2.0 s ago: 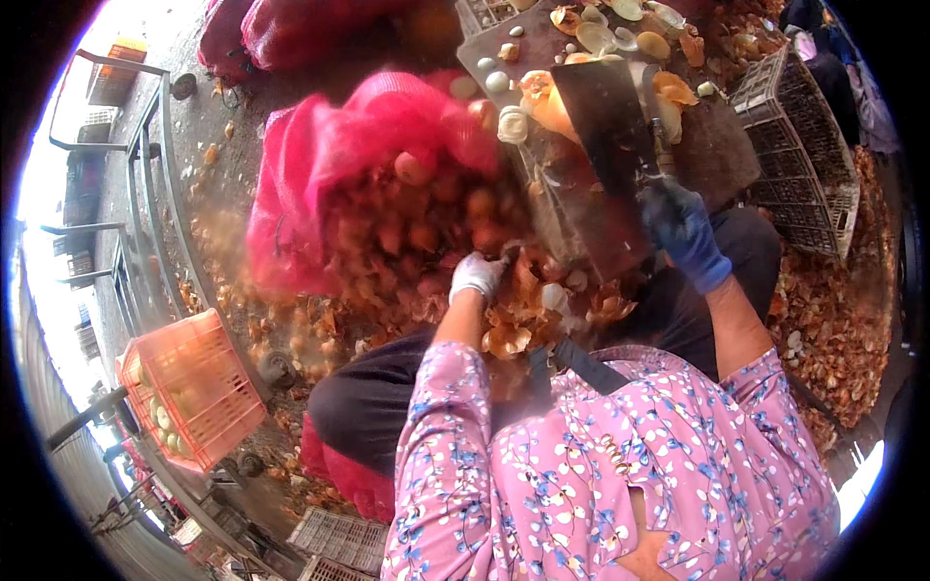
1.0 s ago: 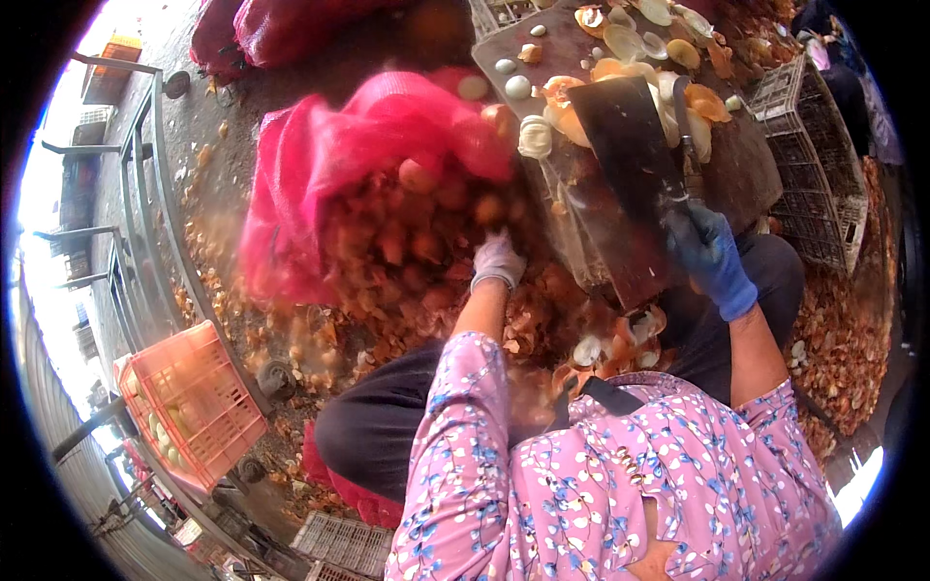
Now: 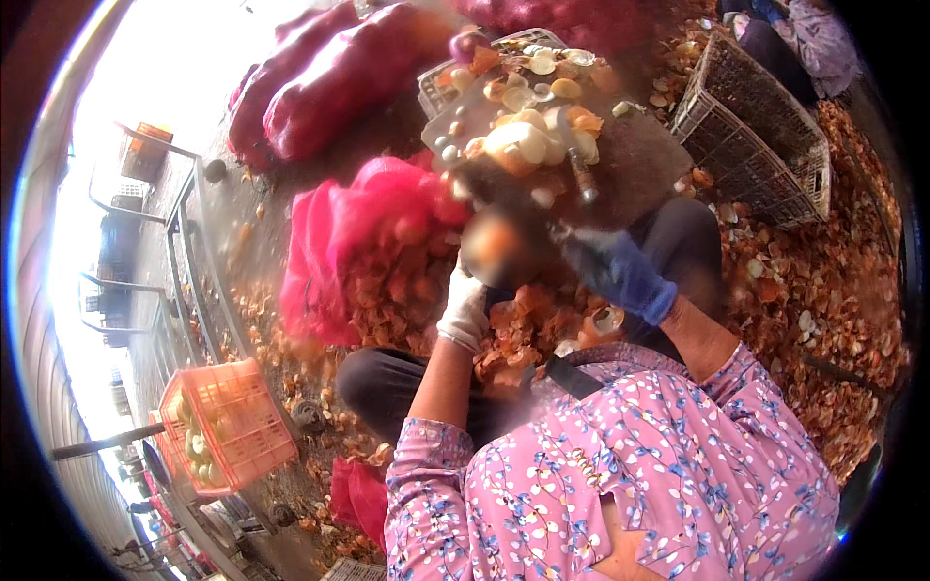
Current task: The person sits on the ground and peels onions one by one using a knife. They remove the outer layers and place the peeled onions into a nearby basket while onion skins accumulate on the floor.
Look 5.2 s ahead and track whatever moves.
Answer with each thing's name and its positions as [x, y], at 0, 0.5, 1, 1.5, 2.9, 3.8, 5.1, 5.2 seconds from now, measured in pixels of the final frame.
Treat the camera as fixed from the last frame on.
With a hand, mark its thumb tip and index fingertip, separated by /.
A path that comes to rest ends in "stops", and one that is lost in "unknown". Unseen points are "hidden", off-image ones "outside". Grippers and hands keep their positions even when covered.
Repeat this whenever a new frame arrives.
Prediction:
broad cleaver with wooden handle: [516, 208] [526, 207] [521, 192] [477, 227] [539, 243] [546, 256] [569, 254] [570, 256]
yellow onion: [491, 244] [512, 238] [513, 230] [515, 222] [509, 224] [523, 235] [532, 228] [533, 228]
left hand: [502, 256]/[488, 236] [526, 251]/[501, 224] [528, 250]/[506, 229] [524, 247]/[512, 235] [522, 243]/[513, 229] [535, 263]/[502, 230] [542, 245]/[507, 210] [542, 244]/[508, 210]
right hand: [567, 252]/[561, 247] [575, 252]/[574, 247] [569, 244]/[572, 239] [551, 258]/[556, 244] [595, 268]/[605, 261] [606, 294]/[615, 278] [632, 293]/[638, 274] [632, 293]/[638, 273]

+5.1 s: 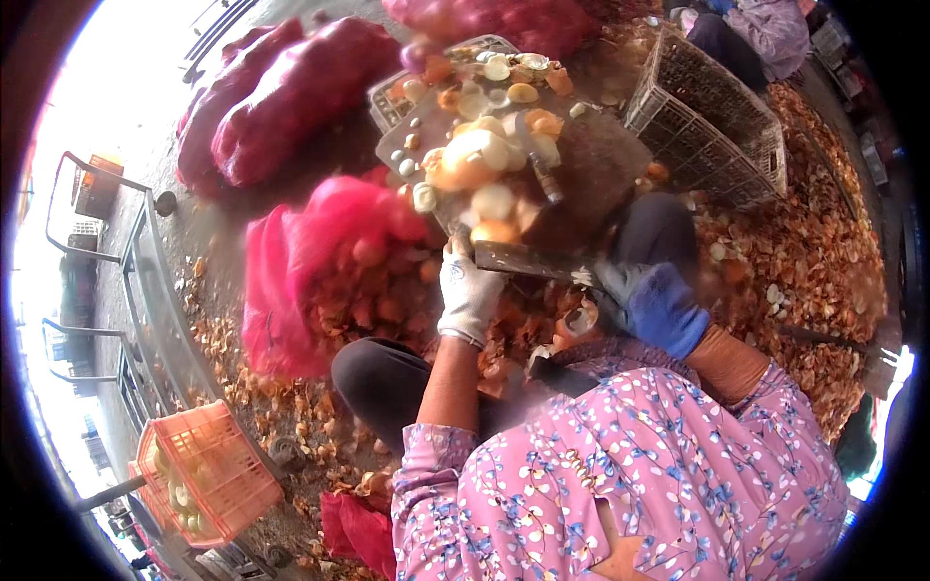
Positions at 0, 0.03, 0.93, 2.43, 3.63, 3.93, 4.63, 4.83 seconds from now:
broad cleaver with wooden handle: [538, 263] [538, 265] [543, 155] [555, 146] stops
small paring knife: [539, 163] [539, 163] [539, 163] [518, 295] [522, 275] [514, 263] [543, 224] [552, 212]
yellow onion: [494, 240] [495, 239] [475, 261] [472, 278] [474, 276] [473, 271] [491, 288] [492, 295]
left hand: [506, 256]/[466, 223] [506, 255]/[467, 223] [489, 257]/[466, 246] [478, 285]/[456, 261] [489, 279]/[464, 260] [488, 270]/[468, 259] [495, 301]/[472, 265] [482, 318]/[481, 269]
right hand: [604, 294]/[609, 274] [605, 294]/[609, 274] [584, 207]/[583, 198] [533, 309]/[520, 317] [532, 285]/[541, 283] [523, 270]/[535, 271] [504, 261]/[505, 257] [521, 243]/[506, 252]

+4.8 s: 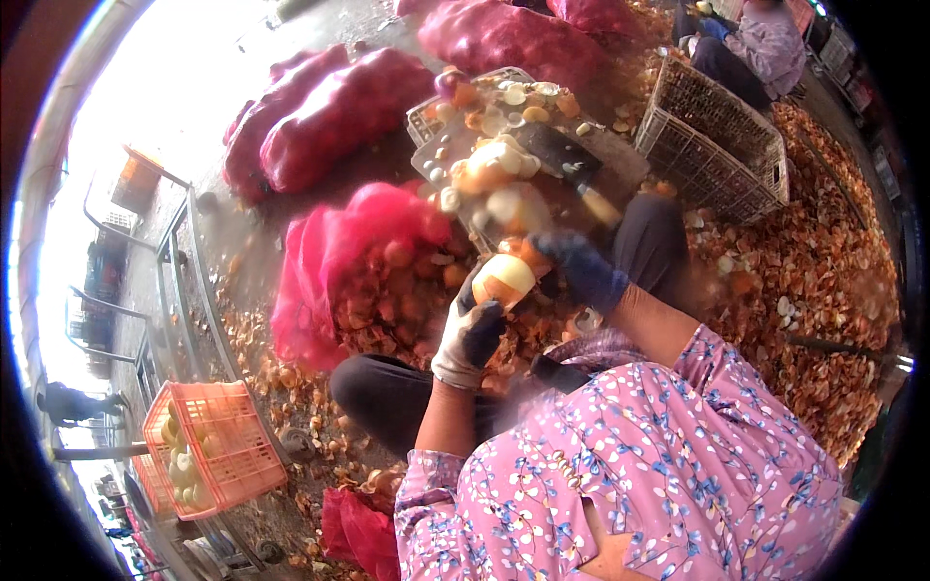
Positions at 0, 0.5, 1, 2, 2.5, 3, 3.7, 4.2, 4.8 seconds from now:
small paring knife: [556, 208] [575, 176] [523, 281] [543, 235] [525, 244] [535, 281] [532, 248] [514, 257] [516, 257]
yellow onion: [503, 282] [494, 283] [471, 278] [496, 287] [504, 271] [493, 282] [512, 298] [514, 305] [519, 307]
left hand: [491, 297]/[495, 262] [469, 303]/[492, 262] [474, 294]/[460, 254] [498, 303]/[482, 257] [528, 295]/[481, 245] [513, 292]/[459, 248] [521, 317]/[486, 252] [523, 332]/[496, 253] [527, 330]/[503, 254]
right hand: [530, 238]/[518, 248] [566, 206]/[543, 214] [540, 290]/[526, 268] [550, 261]/[541, 272] [536, 257]/[525, 265] [553, 294]/[543, 273] [542, 285]/[547, 281] [534, 298]/[537, 289] [533, 295]/[537, 288]

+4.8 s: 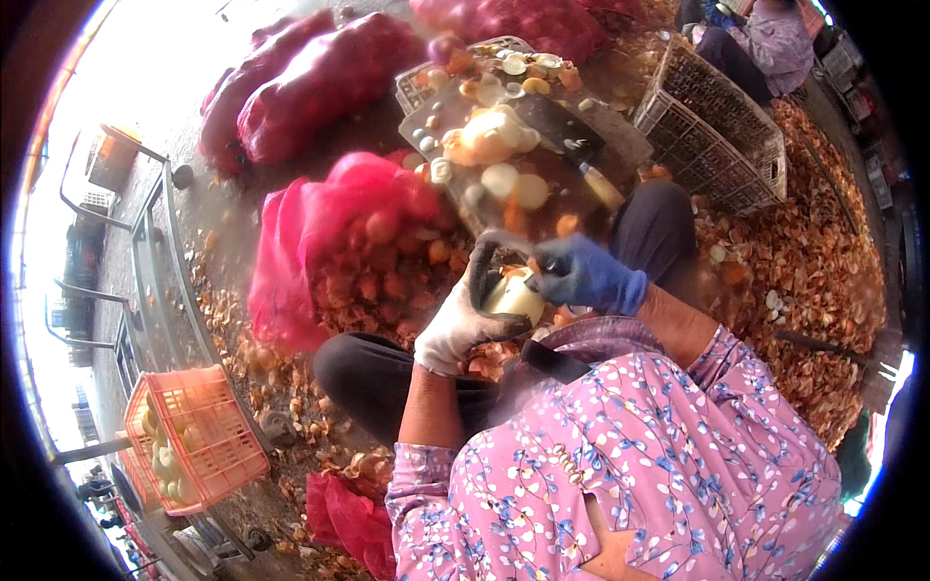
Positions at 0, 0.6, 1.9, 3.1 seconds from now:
small paring knife: [514, 243] [552, 190] [471, 297] [472, 294]
yellow onion: [514, 296] [488, 272] [424, 290] [414, 318]
left hand: [524, 323]/[496, 236] [520, 292]/[434, 224] [397, 305]/[416, 274] [447, 345]/[392, 304]
right hand: [530, 283]/[533, 275] [554, 217]/[556, 215] [493, 311]/[479, 285] [474, 279]/[467, 284]

